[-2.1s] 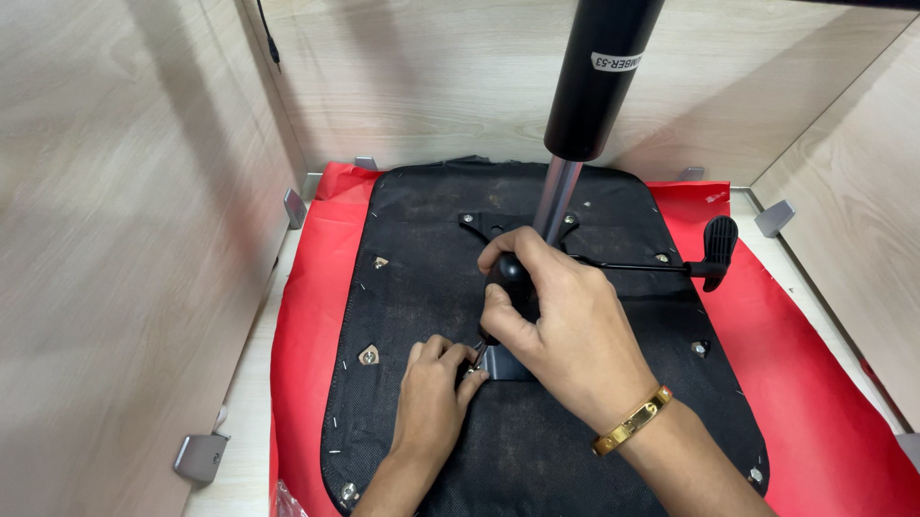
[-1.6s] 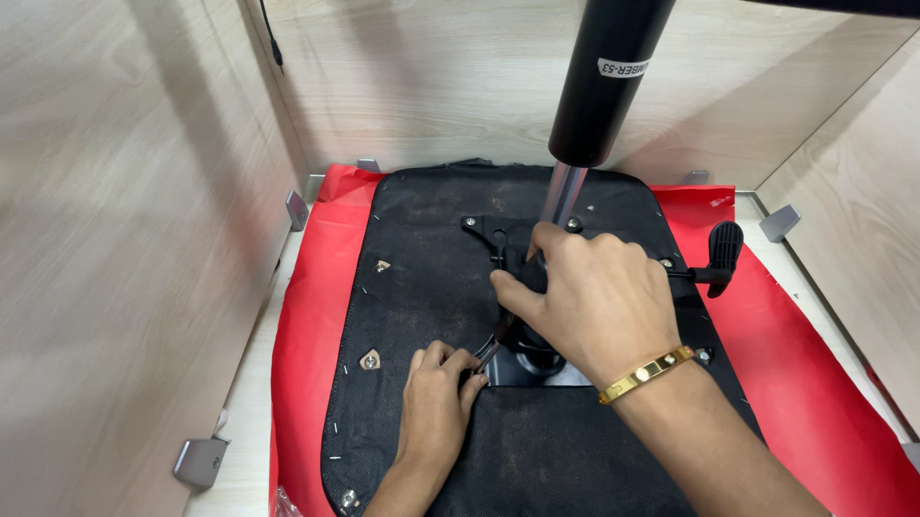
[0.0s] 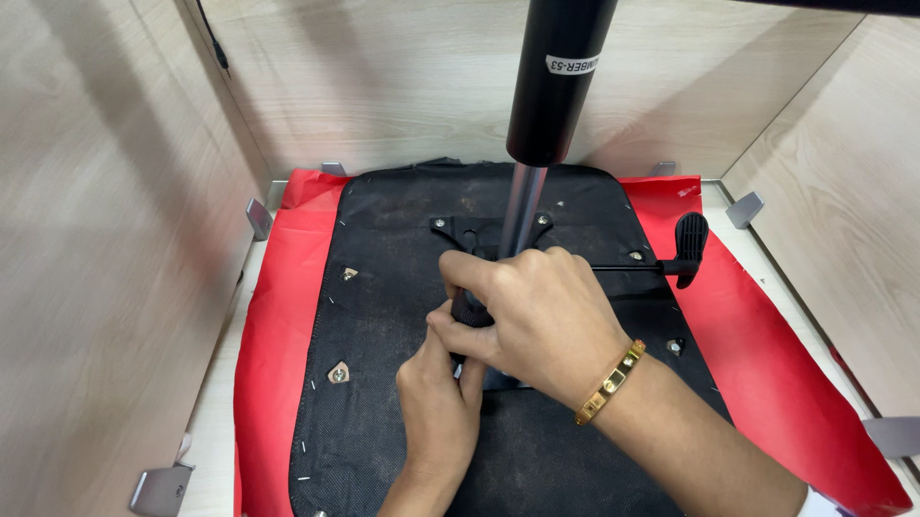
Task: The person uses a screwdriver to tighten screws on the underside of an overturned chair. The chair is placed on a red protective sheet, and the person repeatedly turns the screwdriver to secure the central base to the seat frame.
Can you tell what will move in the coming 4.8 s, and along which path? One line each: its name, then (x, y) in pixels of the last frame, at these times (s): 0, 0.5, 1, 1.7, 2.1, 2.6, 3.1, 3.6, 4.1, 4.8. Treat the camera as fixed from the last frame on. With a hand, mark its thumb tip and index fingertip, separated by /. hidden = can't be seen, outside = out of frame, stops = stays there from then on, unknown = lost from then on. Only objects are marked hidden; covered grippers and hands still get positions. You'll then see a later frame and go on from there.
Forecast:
black-handled screwdriver: (469, 313) (477, 315) (469, 310) (464, 303) (458, 300) (457, 316) (455, 308) (459, 296) (458, 297) (446, 303)
left hand: (480, 338)/(461, 305) (472, 370)/(436, 334) (450, 382)/(444, 367) (452, 383)/(444, 368) (450, 384)/(444, 370) (450, 387)/(445, 368) (472, 358)/(451, 327) (478, 337)/(462, 326) (474, 336)/(460, 320) (458, 344)/(453, 325)
right hand: (438, 321)/(463, 290) (444, 291)/(490, 265) (431, 322)/(468, 278) (436, 314)/(440, 275) (407, 293)/(471, 274) (422, 297)/(455, 265) (415, 299)/(444, 268) (423, 296)/(451, 268) (428, 305)/(450, 281) (411, 314)/(443, 260)

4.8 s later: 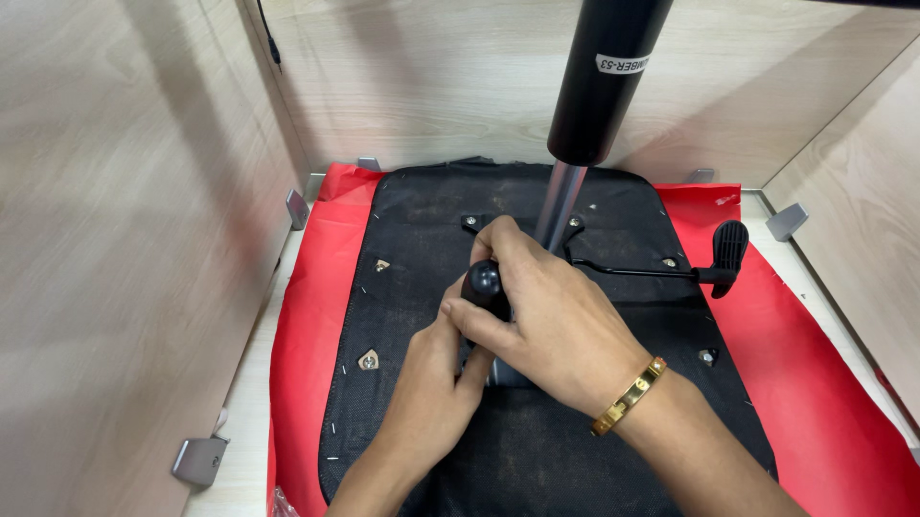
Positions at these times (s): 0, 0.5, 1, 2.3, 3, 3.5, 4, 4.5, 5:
black-handled screwdriver: (483, 299) (491, 300) (491, 301) (482, 295) (493, 296) (491, 320) (484, 313) (486, 294) (498, 303)
left hand: (490, 340)/(486, 322) (490, 338)/(478, 306) (495, 337)/(476, 302) (491, 330)/(489, 301) (500, 325)/(481, 284) (507, 367)/(496, 341) (499, 354)/(489, 335) (502, 341)/(473, 337) (520, 354)/(511, 329)
right hand: (451, 306)/(484, 256) (469, 318)/(484, 280) (465, 321)/(481, 285) (469, 294)/(460, 258) (457, 274)/(480, 270) (477, 318)/(468, 324) (476, 312)/(464, 320) (464, 283)/(486, 290) (461, 318)/(487, 297)

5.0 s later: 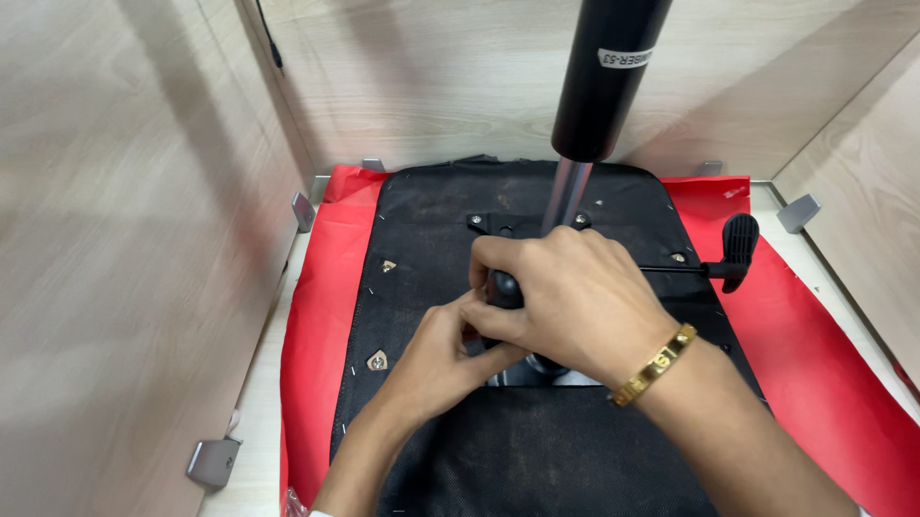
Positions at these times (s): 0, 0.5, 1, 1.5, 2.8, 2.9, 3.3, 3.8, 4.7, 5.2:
left hand: (526, 349)/(516, 323) (530, 317)/(526, 334) (528, 312)/(528, 339) (529, 303)/(527, 339) (544, 300)/(538, 331) (539, 295)/(536, 330) (533, 318)/(533, 306) (520, 326)/(516, 299) (513, 334)/(508, 319) (507, 327)/(490, 317)
right hand: (464, 314)/(490, 292) (460, 324)/(492, 294) (473, 324)/(496, 295) (456, 300)/(521, 281) (497, 332)/(519, 291) (489, 327)/(519, 291) (488, 329)/(517, 255) (488, 321)/(485, 265) (488, 325)/(486, 280) (451, 327)/(494, 291)

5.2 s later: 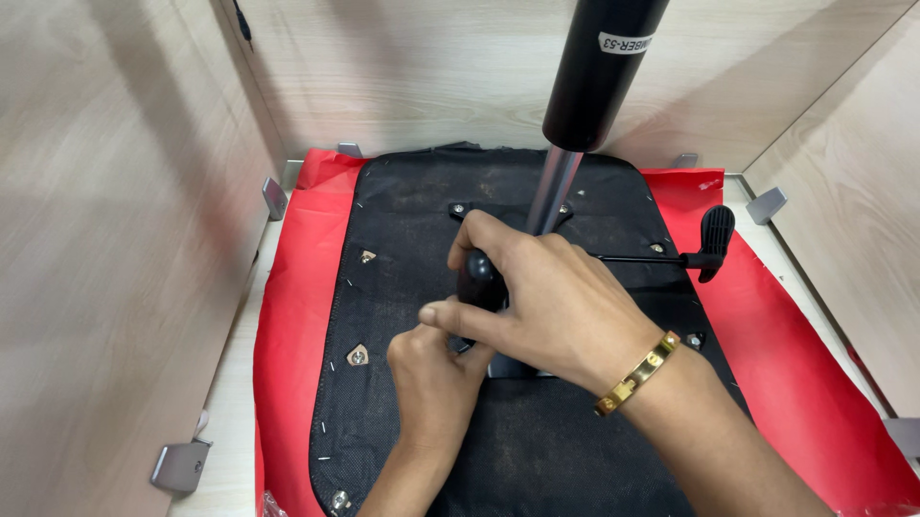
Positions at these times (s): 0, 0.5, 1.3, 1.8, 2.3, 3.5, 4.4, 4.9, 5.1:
black-handled screwdriver: (480, 290) (483, 288) (475, 290) (439, 291) (465, 283) (466, 292) (474, 299) (468, 290) (462, 305)
left hand: (496, 320)/(478, 310) (491, 388)/(479, 346) (477, 370)/(472, 359) (473, 369)/(469, 358) (490, 354)/(472, 323) (494, 316)/(461, 292) (492, 335)/(472, 317) (488, 326)/(464, 300) (487, 327)/(451, 300)
right hand: (442, 321)/(485, 283) (449, 283)/(480, 238) (451, 291)/(446, 246) (435, 296)/(411, 256) (435, 258)/(433, 275) (455, 261)/(434, 269) (471, 262)/(449, 281) (472, 255)/(447, 254) (462, 263)/(437, 288)

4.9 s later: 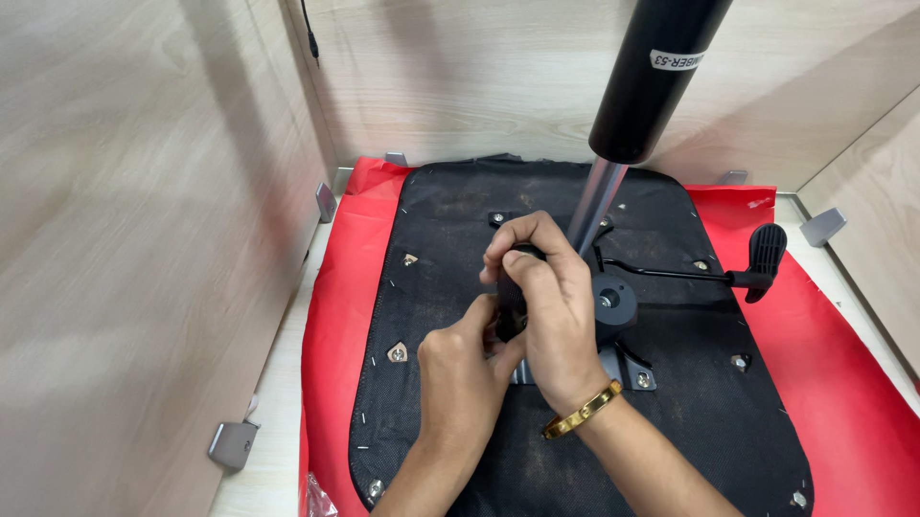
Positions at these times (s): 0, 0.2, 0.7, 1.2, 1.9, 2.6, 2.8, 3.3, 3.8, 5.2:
black-handled screwdriver: (512, 297) (506, 311) (531, 312) (533, 316) (534, 316) (525, 300) (528, 301) (546, 295) (544, 296) (525, 307)
left hand: (528, 334)/(506, 308) (527, 335)/(493, 307) (535, 345)/(532, 303) (535, 348)/(526, 317) (543, 341)/(523, 304) (542, 332)/(514, 296) (542, 337)/(527, 290) (546, 332)/(537, 291) (557, 332)/(519, 304) (542, 331)/(523, 317)
right hand: (521, 263)/(496, 261) (512, 270)/(486, 292) (540, 270)/(520, 305) (547, 269)/(526, 306) (553, 261)/(529, 303) (540, 264)/(517, 256) (546, 263)/(520, 255) (578, 258)/(547, 249) (576, 248)/(529, 261) (531, 235)/(512, 286)

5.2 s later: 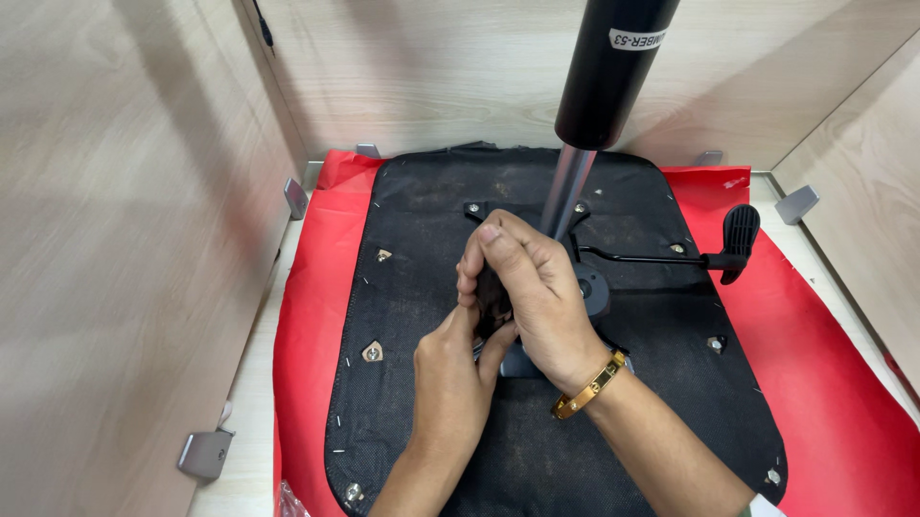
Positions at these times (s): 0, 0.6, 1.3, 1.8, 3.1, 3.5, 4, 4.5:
black-handled screwdriver: (492, 299) (496, 295) (477, 312) (452, 305) (516, 289) (506, 297) (491, 289) (494, 294)
left hand: (512, 322)/(493, 308) (491, 374)/(475, 338) (485, 371)/(472, 359) (483, 369)/(469, 360) (526, 331)/(502, 296) (522, 333)/(493, 307) (514, 323)/(493, 301) (513, 321)/(491, 299)
right hand: (490, 225)/(475, 279) (510, 237)/(477, 246) (457, 257)/(452, 296) (423, 260)/(421, 293) (513, 249)/(506, 239) (500, 213)/(487, 239) (482, 224)/(467, 237) (485, 235)/(466, 247)

